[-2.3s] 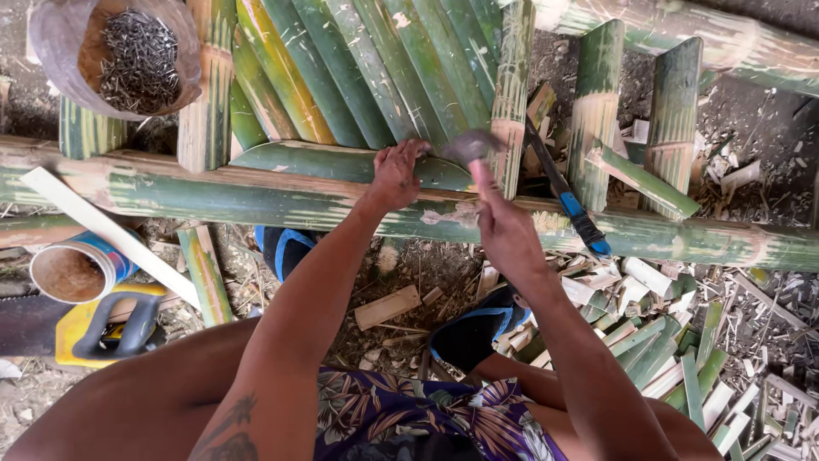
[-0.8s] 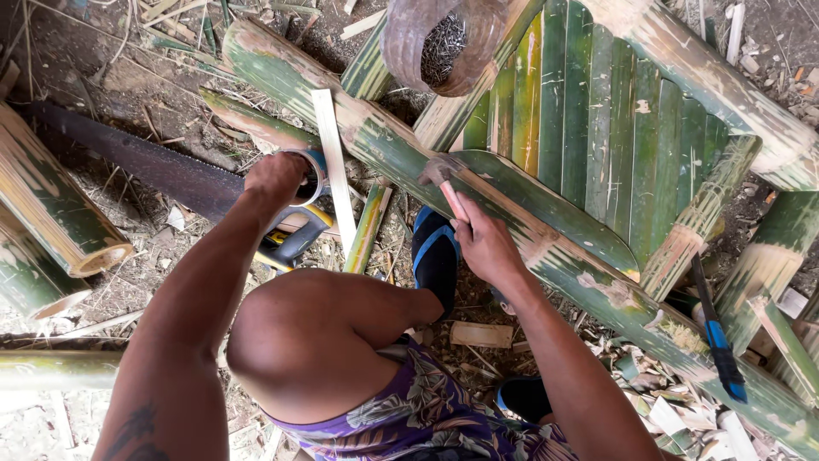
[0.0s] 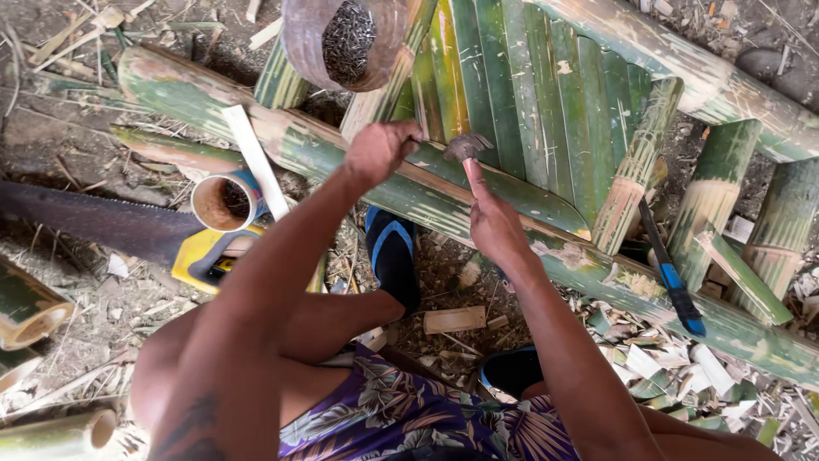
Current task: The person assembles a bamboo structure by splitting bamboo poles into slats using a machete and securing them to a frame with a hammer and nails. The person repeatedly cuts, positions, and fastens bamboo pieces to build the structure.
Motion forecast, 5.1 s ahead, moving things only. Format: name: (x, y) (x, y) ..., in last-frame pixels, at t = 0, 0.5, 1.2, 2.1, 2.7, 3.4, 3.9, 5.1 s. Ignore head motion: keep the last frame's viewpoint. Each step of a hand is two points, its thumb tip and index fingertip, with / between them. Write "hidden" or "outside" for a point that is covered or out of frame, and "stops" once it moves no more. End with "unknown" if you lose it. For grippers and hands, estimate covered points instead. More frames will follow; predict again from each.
claw hammer: (484, 199) (491, 177) (481, 177) (490, 162) (505, 166) (488, 163) (456, 198) (618, 270)
left hand: (413, 141)/(411, 146) (423, 151)/(417, 147) (426, 152)/(418, 147) (423, 157)/(412, 157) (408, 136)/(418, 141) (396, 139)/(406, 133) (402, 136)/(413, 142) (522, 210)/(532, 188)
right hand: (476, 207)/(474, 156) (489, 194)/(496, 140) (471, 188)/(479, 139) (477, 173)/(489, 125) (491, 180)/(496, 145) (472, 179)/(476, 143) (457, 201)/(455, 159) (604, 277)/(626, 241)

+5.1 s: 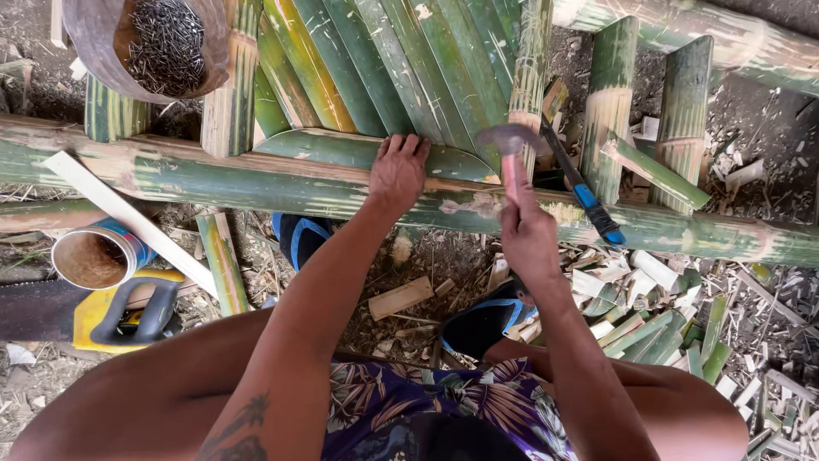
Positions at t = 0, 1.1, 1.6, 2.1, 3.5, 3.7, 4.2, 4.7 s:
claw hammer: (517, 199) (350, 137) (371, 161) (338, 147) (347, 143) (338, 139) (353, 144) (391, 165)
left hand: (420, 168)/(424, 141) (196, 39)/(190, 28) (301, 115)/(299, 107) (310, 132)/(305, 122) (297, 150)/(292, 125) (292, 144)/(294, 127) (204, 67)/(192, 63) (297, 61)/(286, 54)
right hand: (508, 209)/(515, 168) (347, 146)/(345, 112) (363, 165)/(368, 133) (345, 163)/(325, 110) (351, 157)/(338, 107) (342, 154)/(325, 100) (350, 157)/(347, 108) (386, 169)/(391, 126)

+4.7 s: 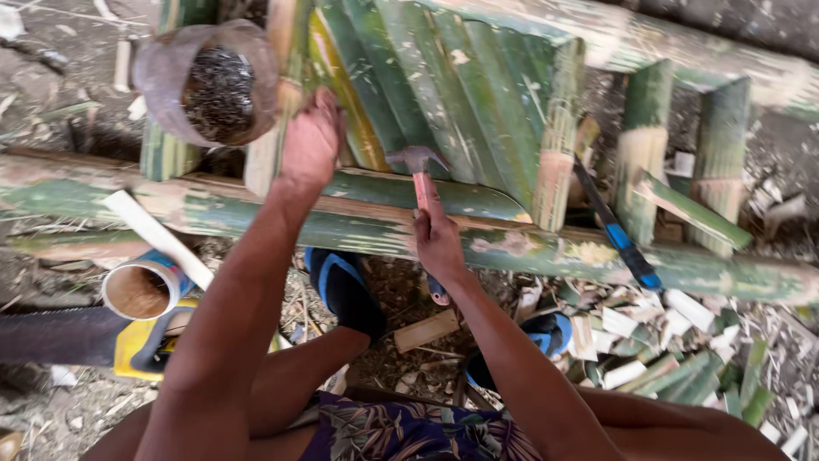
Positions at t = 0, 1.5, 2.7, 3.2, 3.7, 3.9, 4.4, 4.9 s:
claw hammer: (429, 211) (534, 225) (529, 250) (539, 250) stops
wide green bamboo slat: hidden hidden hidden (655, 422) (655, 422) (655, 422) (737, 392) (618, 166)
left hand: (340, 109)/(329, 102) (462, 206)/(458, 178) (448, 174)/(447, 164) (716, 375)/(721, 368) outside/(722, 450) (708, 458)/(708, 446) (717, 363)/(725, 350) (638, 234)/(687, 218)
right hand: (423, 214)/(430, 174) (522, 229)/(534, 185) (527, 258)/(527, 229) (804, 441)/outside (574, 409)/(584, 404) (612, 445)/(641, 455) (675, 441)/(684, 460) (689, 288)/(735, 256)

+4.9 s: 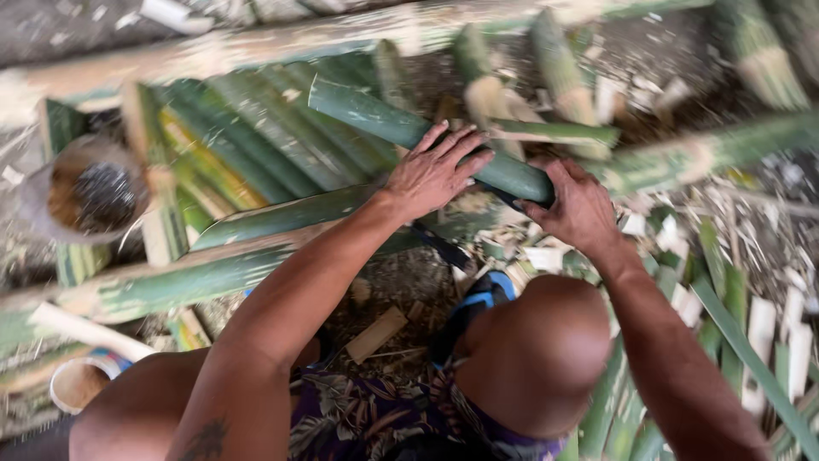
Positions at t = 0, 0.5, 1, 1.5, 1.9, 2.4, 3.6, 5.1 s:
machete with blue handle: (473, 179) (473, 179) (473, 179) (473, 179) (473, 179) (473, 179) (535, 148) (504, 165)
wide green bamboo slat: (429, 138) (304, 103) (292, 105) (310, 112) (389, 31) (301, 85) (409, 108) (384, 109)
left hand: (465, 183)/(489, 152) (308, 114)/(308, 82) (292, 112)/(291, 86) (319, 116)/(319, 89) (400, 62)/(369, 37) (328, 71)/(299, 67) (472, 157)/(417, 115) (474, 160)/(423, 139)
right hand: (524, 205)/(537, 162) (353, 109)/(343, 76) (362, 115)/(358, 90) (444, 140)/(442, 124) (461, 237)/(482, 199) (406, 245)/(412, 228) (536, 228)/(554, 210) (521, 229)/(529, 224)

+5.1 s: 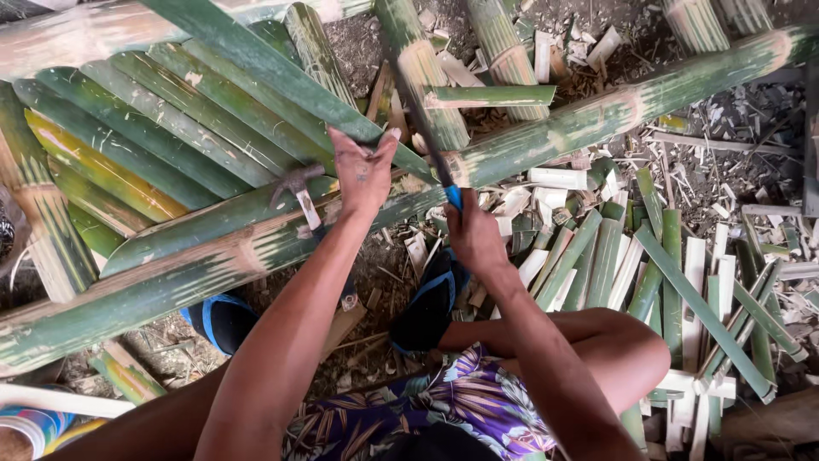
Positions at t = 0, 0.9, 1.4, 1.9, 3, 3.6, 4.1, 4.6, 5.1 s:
machete with blue handle: (429, 134) (419, 148) (424, 144) (439, 155) (442, 179) (312, 48) (190, 33) (193, 39) (250, 12)
wide green bamboo slat: (284, 74) (272, 86) (261, 89) (245, 196) (221, 176) (205, 78) (164, 51) (160, 52) (152, 43)
left hand: (395, 131)/(335, 109) (387, 133)/(347, 112) (376, 143)/(317, 122) (338, 172)/(320, 171) (270, 130)/(269, 151) (208, 116)/(193, 56) (164, 76)/(147, 35) (163, 79)/(146, 40) (195, 57)/(165, 11)
right hand: (452, 203)/(461, 196) (433, 211)/(449, 203) (432, 209)/(445, 209) (412, 206)/(413, 215) (425, 230)/(429, 237) (336, 152)/(340, 146) (265, 130)/(274, 131) (264, 131)/(275, 132) (294, 123)/(301, 123)

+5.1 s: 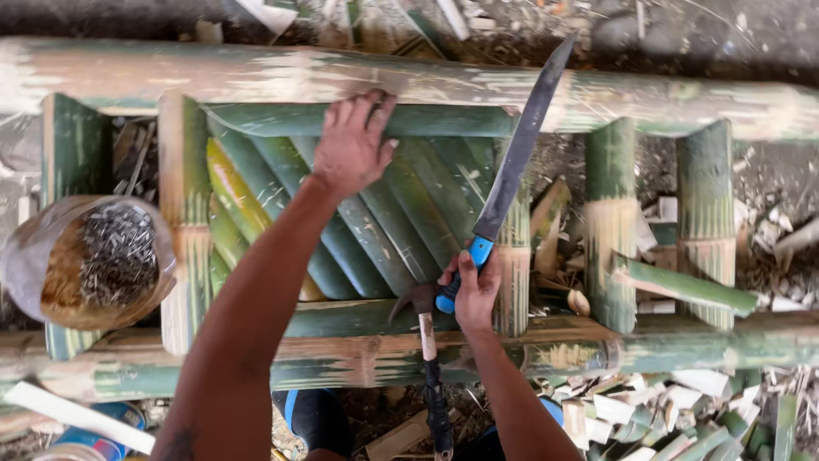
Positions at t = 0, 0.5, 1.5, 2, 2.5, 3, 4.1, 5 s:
machete with blue handle: (509, 173) (546, 184) (660, 324) (566, 328) (558, 327) (586, 300) (616, 305) (590, 277)
wide green bamboo slat: (361, 120) (354, 114) (366, 300) (382, 405) (409, 369) (458, 413) (508, 364) (475, 389)
left hand: (393, 144)/(389, 97) (485, 141)/(482, 99) (568, 305)/(557, 233) (560, 374)/(534, 319) (484, 371)/(488, 326) (516, 391)/(508, 354) (503, 381)/(494, 353) (519, 378)/(502, 356)
right hand: (467, 253)/(470, 250) (503, 254)/(504, 247) (579, 372)/(584, 369) (563, 399)/(580, 382) (558, 388)/(570, 387) (568, 363)/(588, 358) (591, 357)/(610, 349) (580, 363)/(599, 357)

